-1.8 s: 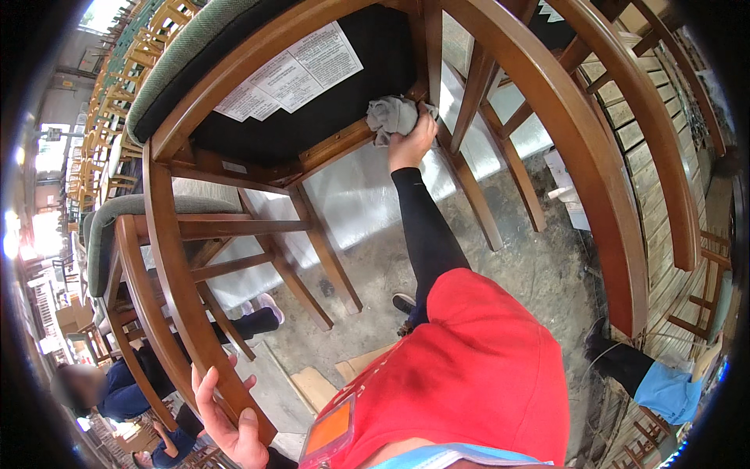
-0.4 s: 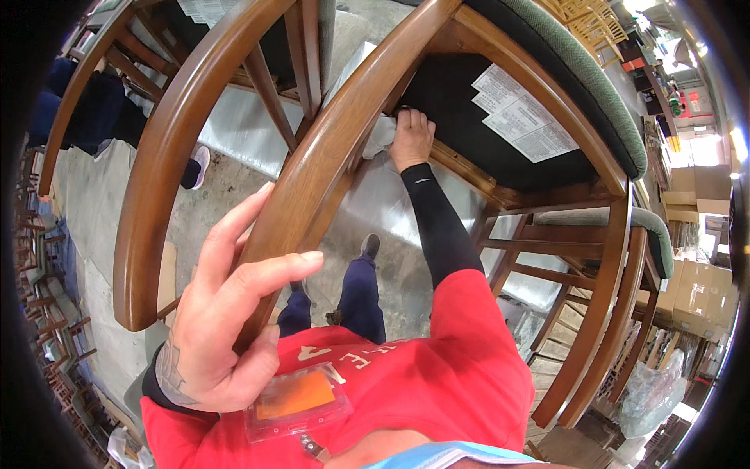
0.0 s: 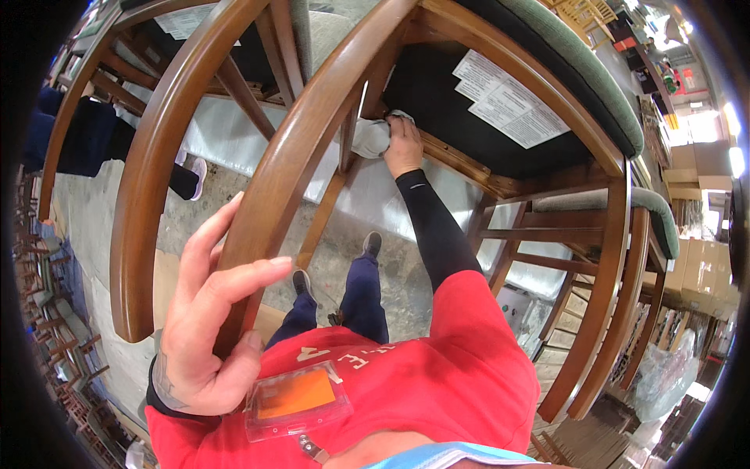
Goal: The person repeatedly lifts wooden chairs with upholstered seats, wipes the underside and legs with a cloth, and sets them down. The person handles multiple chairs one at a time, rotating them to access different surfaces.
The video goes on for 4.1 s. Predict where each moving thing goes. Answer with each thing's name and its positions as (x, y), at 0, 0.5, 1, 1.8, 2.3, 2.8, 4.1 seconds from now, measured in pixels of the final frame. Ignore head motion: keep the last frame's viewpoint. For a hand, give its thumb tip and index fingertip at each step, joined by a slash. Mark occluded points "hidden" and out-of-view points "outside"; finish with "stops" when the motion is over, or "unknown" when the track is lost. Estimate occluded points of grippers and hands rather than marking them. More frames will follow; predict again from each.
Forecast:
gray wiping cloth: (374, 136) (407, 59) (415, 66) (464, 114) (573, 161) (547, 146) (314, 293)
left hand: (236, 331)/(279, 266) (238, 328)/(280, 261) (241, 325)/(284, 259) (226, 323)/(254, 247) (228, 316)/(260, 235) (229, 324)/(260, 245) (238, 318)/(270, 245)
right hand: (391, 130)/(387, 114) (397, 48)/(422, 42) (433, 49)/(450, 37) (494, 122)/(495, 105) (590, 158)/(590, 161) (520, 130)/(529, 129) (312, 299)/(312, 288)

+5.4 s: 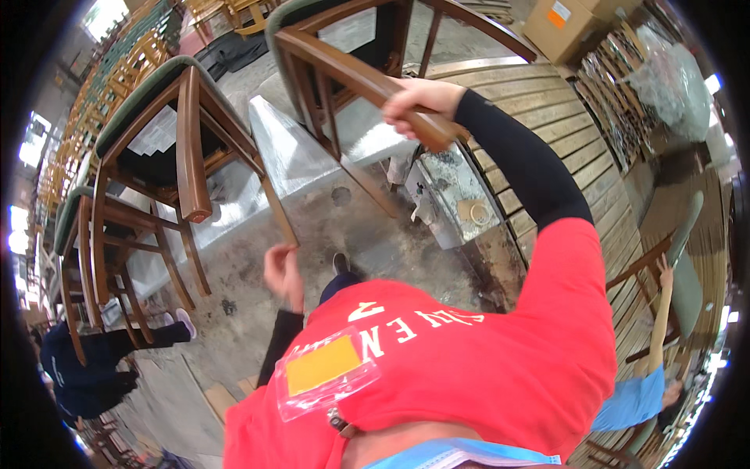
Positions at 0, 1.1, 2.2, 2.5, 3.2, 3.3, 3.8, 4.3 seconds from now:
wooden chair with green seat: (176, 152) (176, 152) (176, 152) (176, 152) (168, 168) (184, 153) (247, 107) (313, 68)
wooden chair with green seat: (357, 70) (383, 75) (588, 89) (574, 77) stops
left hand: (285, 251)/(281, 243) (276, 108)/(288, 114) (582, 24)/(570, 16) (474, 137)/(469, 137) (101, 261)/(93, 262) (113, 257)/(109, 254) (165, 228)/(158, 215) (240, 137)/(230, 137)
right hand: (385, 117)/(372, 105) (410, 4)/(408, 17) (610, 128)/(609, 131) (577, 150)/(576, 154) (191, 131)/(192, 144) (190, 129)/(194, 136) (326, 47)/(316, 59) (432, 26)/(411, 31)

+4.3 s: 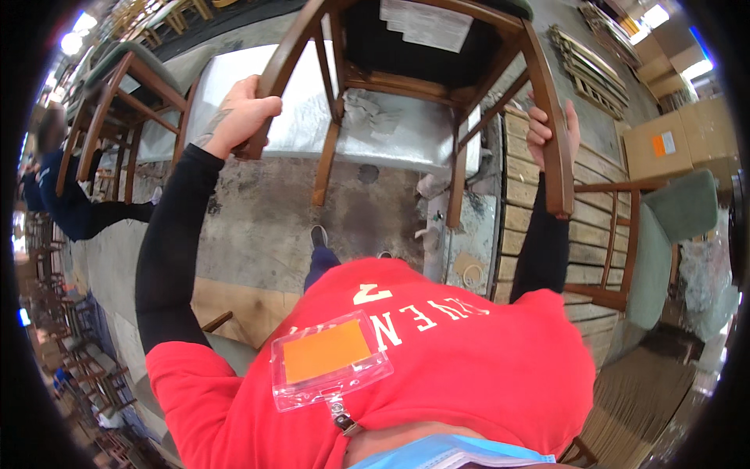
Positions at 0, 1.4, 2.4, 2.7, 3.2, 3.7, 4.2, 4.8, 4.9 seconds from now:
gray wiping cloth: (361, 111) (218, 186) (125, 97) (141, 80) (134, 82) (62, 146) (94, 94) (125, 58) (128, 75)
wooden chair with green seat: (410, 59) (393, 38) stops
wooden chair with green seat: (129, 106) (129, 106) (133, 86) (176, 70) (224, 53) (194, 57) (199, 50) stops
left hand: (278, 105)/(272, 94) (83, 307)/(98, 292) (74, 182)/(77, 175) (89, 171)/(91, 165) (115, 129)/(118, 132) (117, 137)/(122, 122) (112, 148)/(114, 143) (107, 147)/(107, 144) (106, 153)/(106, 148)
right hand: (555, 102)/(531, 92) (261, 155)/(253, 165) (134, 74)/(123, 82) (215, 48)/(200, 52) (296, 42)/(262, 43) (160, 131)/(167, 106) (222, 88)/(248, 23) (243, 79)/(278, 6) (235, 104)/(280, 32)

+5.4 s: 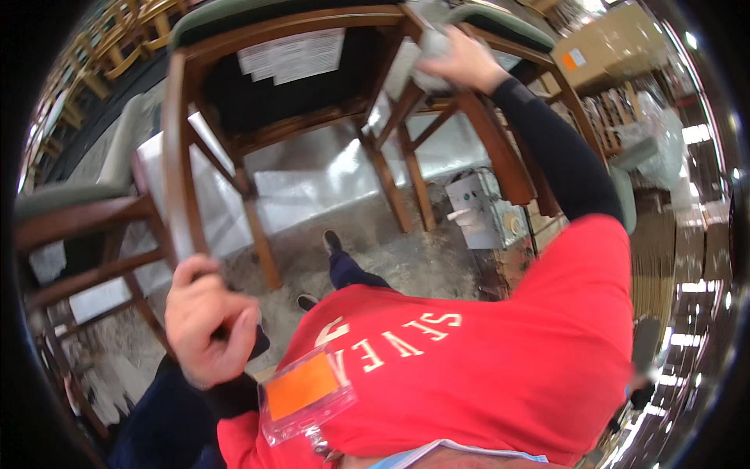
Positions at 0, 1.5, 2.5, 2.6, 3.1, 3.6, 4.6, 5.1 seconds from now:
gray wiping cloth: (431, 56) (165, 262) (193, 173) (246, 186) (246, 194) (416, 68) (390, 212) (364, 131)
left hand: (252, 312)/(252, 314) (162, 402)/(98, 339) (254, 280)/(182, 227) (254, 272)/(187, 217) (247, 276)/(190, 222) (251, 285)/(199, 230) (237, 284)/(205, 225) (226, 288)/(200, 225)
right hand: (439, 74)/(452, 44) (180, 274)/(158, 240) (203, 187)/(211, 150) (229, 191)/(232, 162) (248, 201)/(246, 179) (403, 72)/(435, 69) (399, 213)/(408, 207) (376, 136)/(383, 134)

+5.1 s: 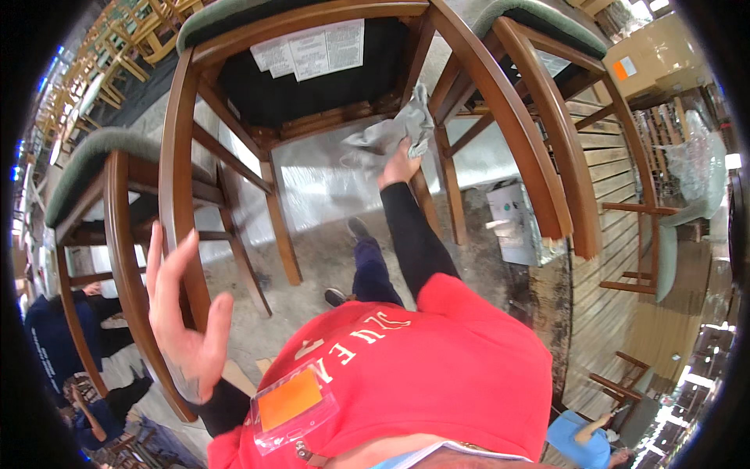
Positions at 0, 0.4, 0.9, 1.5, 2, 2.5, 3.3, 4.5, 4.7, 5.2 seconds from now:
gray wiping cloth: (396, 134) (396, 46) (399, 44) (408, 20) (354, 32) outside (213, 68) (289, 156) (359, 104) (276, 128)
left hand: (216, 301)/(191, 241) (243, 335)/(206, 271) (205, 284)/(146, 220) (198, 288)/(159, 218) (194, 291)/(157, 221) (196, 289)/(158, 218) (206, 295)/(165, 225) (195, 317)/(154, 250) (196, 309)/(156, 236) (194, 304)/(151, 236)
right hand: (408, 139)/(417, 137) (393, 56)/(417, 55) (395, 46)/(411, 45) (395, 20)/(412, 26) (352, 36)/(379, 27) (314, 23)/(327, 5) (215, 115)/(215, 99) (300, 165)/(295, 162) (346, 130)/(348, 113) (270, 152)/(270, 138)

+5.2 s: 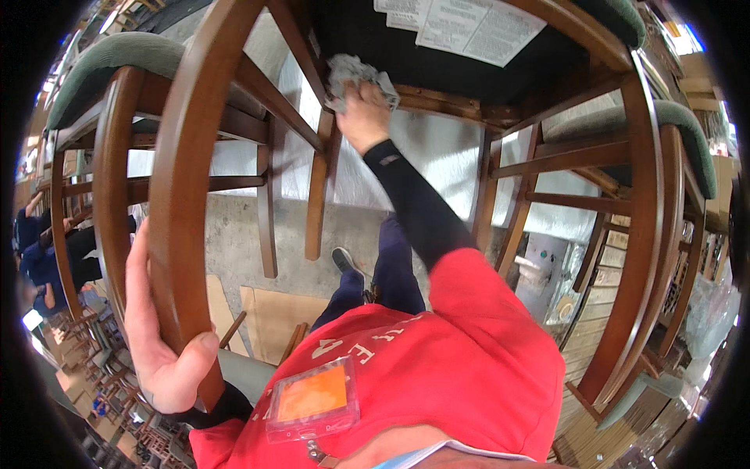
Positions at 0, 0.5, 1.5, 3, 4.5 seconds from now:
gray wiping cloth: (355, 82) (374, 92) (434, 111) (504, 123) (537, 82)
left hand: (202, 345)/(151, 218) (206, 343)/(151, 216) (205, 345)/(154, 220) (201, 336)/(151, 210) (196, 326)/(157, 206)
right hand: (338, 108)/(344, 91) (352, 125)/(348, 104) (418, 128)/(427, 114) (484, 124)/(507, 128) (556, 75)/(558, 69)

